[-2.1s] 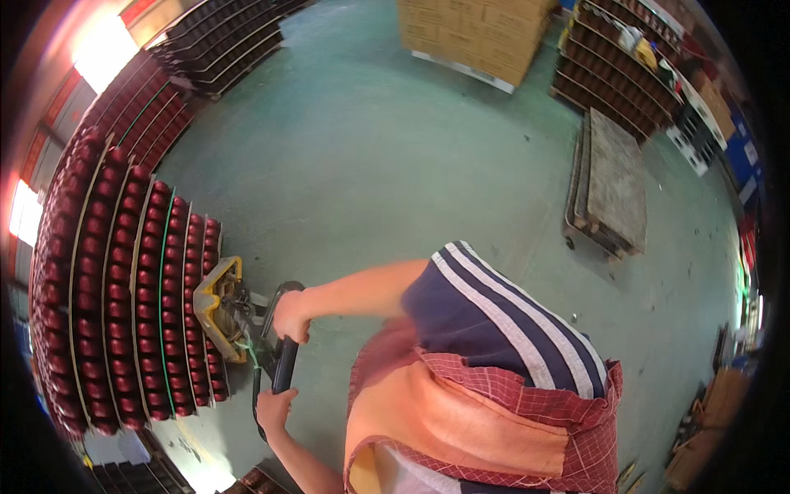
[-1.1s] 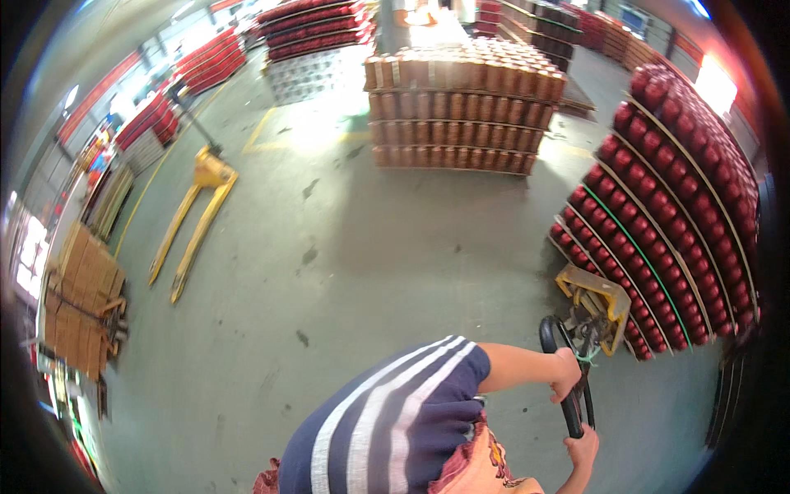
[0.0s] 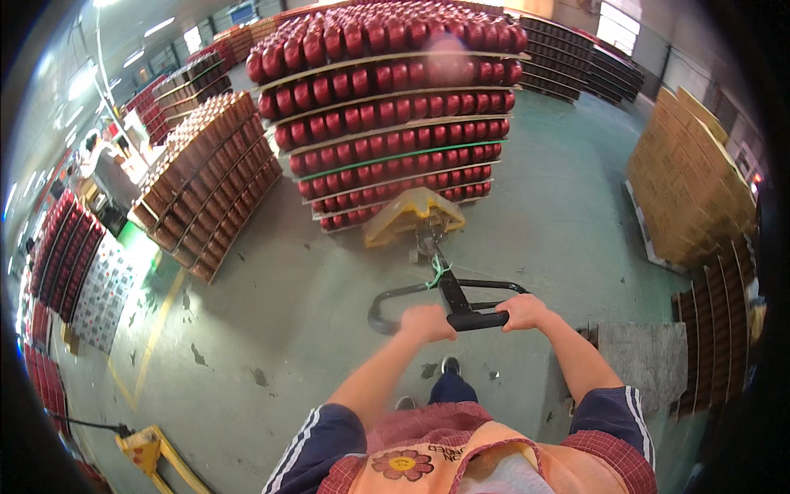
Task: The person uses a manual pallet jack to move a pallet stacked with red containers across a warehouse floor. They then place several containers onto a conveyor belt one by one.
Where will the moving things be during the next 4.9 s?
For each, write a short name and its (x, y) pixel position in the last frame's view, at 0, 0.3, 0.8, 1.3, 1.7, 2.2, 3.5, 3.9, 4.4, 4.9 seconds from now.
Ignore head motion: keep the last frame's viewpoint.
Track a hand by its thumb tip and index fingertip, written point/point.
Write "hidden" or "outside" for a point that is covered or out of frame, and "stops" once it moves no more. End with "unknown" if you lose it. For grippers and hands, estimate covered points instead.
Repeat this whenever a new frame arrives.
yellow pallet jack with black handle: (422, 232) (431, 226) (474, 216) (486, 211) (486, 225) (520, 210) (515, 187) (546, 232) (613, 303) (630, 271)
pallet stacked with red containers: (389, 123) (399, 108) (445, 104) (460, 101) (469, 137) (500, 129) (495, 104) (533, 152) (633, 215) (626, 172)
left hand: (451, 339)/(435, 327) (455, 340)/(439, 332) (469, 334)/(451, 325) (499, 323)/(481, 317) (482, 336)/(469, 326) (511, 319)/(495, 313) (586, 304)/(575, 307) (597, 289)/(592, 289) (637, 339)/(631, 338) (654, 343)/(643, 347)
right hand: (508, 331)/(503, 318) (511, 330)/(503, 319) (522, 321)/(517, 315) (546, 313)/(537, 305) (529, 322)/(521, 311) (555, 303)/(547, 296) (601, 290)/(596, 281) (611, 266)/(609, 258) (647, 307)/(644, 300) (659, 316)/(652, 308)

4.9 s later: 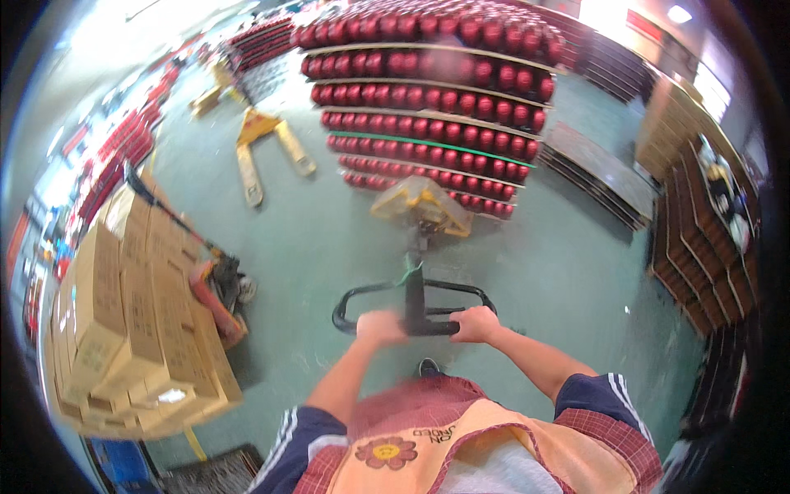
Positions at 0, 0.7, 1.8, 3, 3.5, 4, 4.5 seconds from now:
yellow pallet jack with black handle: (421, 222) (468, 408) (362, 473) outside hidden hidden hidden
pallet stacked with red containers: (432, 109) (513, 290) (347, 429) outside hidden hidden hidden
left hand: (404, 339)/(394, 331) outside/(404, 486) outside outside unknown
right hand: (453, 339)/(458, 326) (468, 491)/(469, 480) outside outside unknown

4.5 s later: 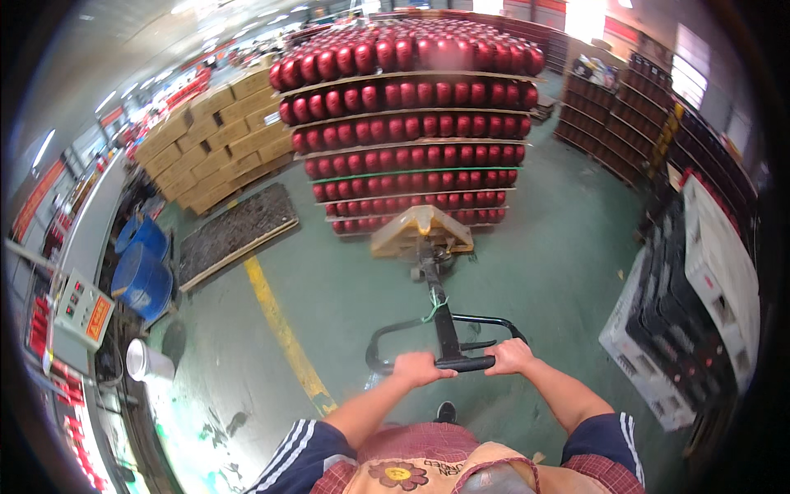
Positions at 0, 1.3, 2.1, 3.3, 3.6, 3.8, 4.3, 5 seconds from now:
yellow pallet jack with black handle: (426, 247) (367, 341) outside hidden hidden hidden hidden hidden
pallet stacked with red containers: (410, 130) (327, 201) (268, 480) hidden hidden hidden hidden hidden
left hand: (457, 375)/(426, 374) (416, 471)/(395, 449) outside unknown
right hand: (487, 373)/(492, 361) (472, 460)/(481, 448) outside unknown

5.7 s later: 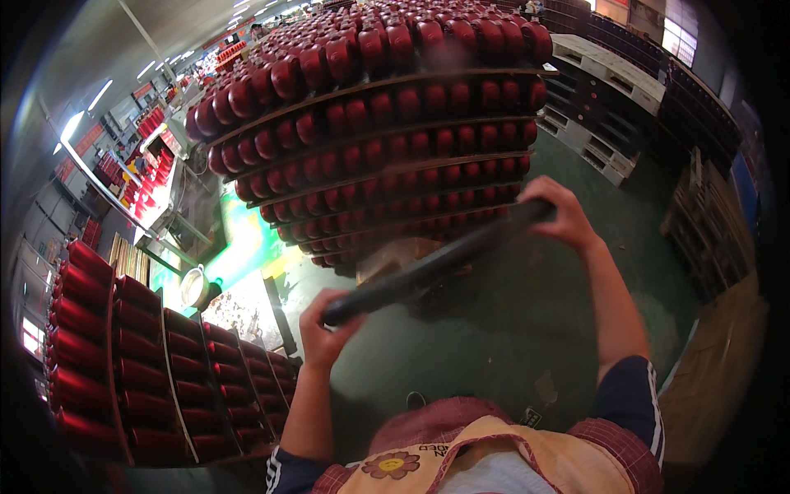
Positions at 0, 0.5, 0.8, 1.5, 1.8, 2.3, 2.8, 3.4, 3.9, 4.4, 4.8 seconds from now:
yellow pallet jack with black handle: (410, 272) (411, 242) (387, 208) (376, 186) (375, 175) (387, 178) (406, 195) (463, 187) (490, 159) (502, 130) (515, 118)
pallet stacked with red containers: (377, 142) (371, 112) (358, 112) (355, 108) (355, 101) (368, 85) (372, 90) (403, 81) (419, 70) (428, 60) (435, 57)
left hand: (359, 315)/(346, 295) (298, 236)/(289, 236) (282, 236)/(275, 237) (306, 182)/(298, 171) (310, 153)/(301, 144) (329, 118)/(329, 115) (382, 100)/(376, 99) (391, 85)/(386, 82) (417, 72)/(409, 70) (440, 65)/(431, 63) (442, 65)/(432, 61)
right hand: (527, 229)/(525, 200) (469, 152)/(471, 129) (520, 183)/(524, 175) (499, 305)/(511, 310) (454, 318)/(478, 315) (450, 263)/(463, 263) (529, 199)/(536, 189) (531, 133)/(536, 130) (548, 108)/(552, 104) (559, 87)/(561, 84) (552, 79)/(553, 73)

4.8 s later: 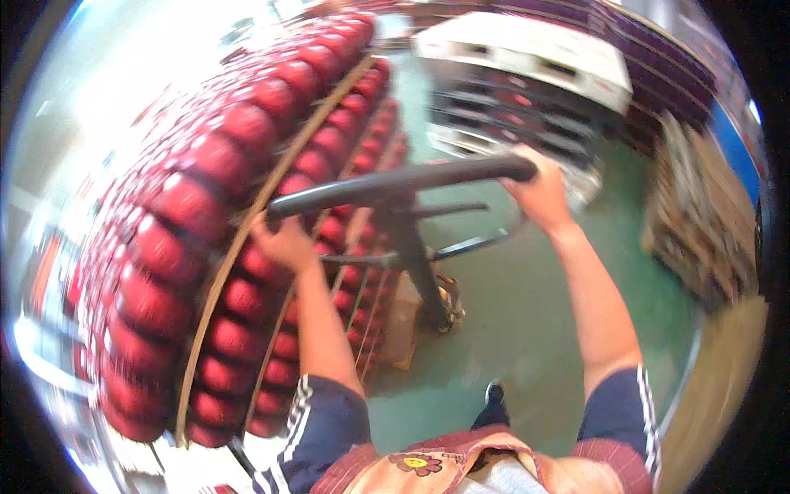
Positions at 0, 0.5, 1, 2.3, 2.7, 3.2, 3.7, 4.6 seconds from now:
yellow pallet jack with black handle: (430, 303) (457, 334) (435, 282) (426, 244) (413, 221) (389, 201) (354, 168) (363, 125)
pallet stacked with red containers: (253, 235) (276, 312) (263, 282) (274, 296) (268, 293) (258, 259) (242, 214) (297, 133)
left hand: (290, 207)/(271, 208) (332, 201)/(311, 201) (324, 169)/(302, 168) (315, 168)/(305, 170) (312, 161)/(305, 165) (272, 216)/(268, 221) (288, 188)/(283, 195) (340, 129)/(341, 127)
right hand: (501, 177)/(503, 162) (532, 149)/(532, 144) (495, 105)/(499, 105) (410, 85)/(412, 82) (398, 78)/(400, 75) (331, 116)/(329, 113) (305, 113)/(304, 111) (274, 119)/(270, 120)

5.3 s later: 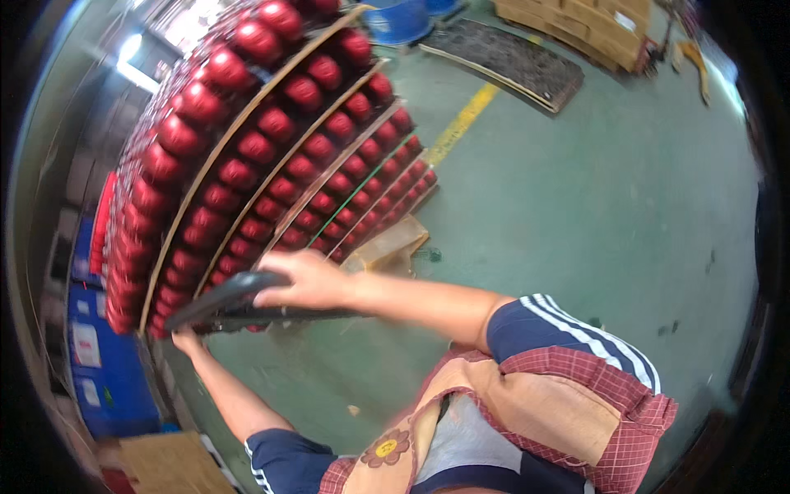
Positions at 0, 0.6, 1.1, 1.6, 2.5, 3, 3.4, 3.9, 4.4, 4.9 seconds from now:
yellow pallet jack with black handle: (380, 262) (451, 222) (459, 227) (393, 335) (393, 305) (357, 311) (336, 309) (324, 301) (359, 328) (362, 324)
pallet stacked with red containers: (265, 167) (330, 116) (318, 164) (312, 266) (269, 235) (235, 223) (209, 212) (205, 206) (211, 218) (224, 219)
left hand: (179, 314)/(178, 313) (187, 265)/(186, 264) (207, 306)/(201, 301) (244, 287)/(244, 291) (258, 224)/(254, 228) (257, 252)/(245, 248) (252, 266)/(247, 263) (253, 276)/(245, 275) (286, 282)/(272, 286) (292, 294)/(265, 287)
right hand: (258, 304)/(262, 280) (360, 222)/(366, 199) (386, 284)/(392, 252) (458, 158)/(451, 162) (493, 42)/(481, 66) (504, 87)/(489, 106) (478, 127)/(469, 112) (482, 135)/(477, 127) (555, 108)/(528, 125) (570, 89)/(538, 103)

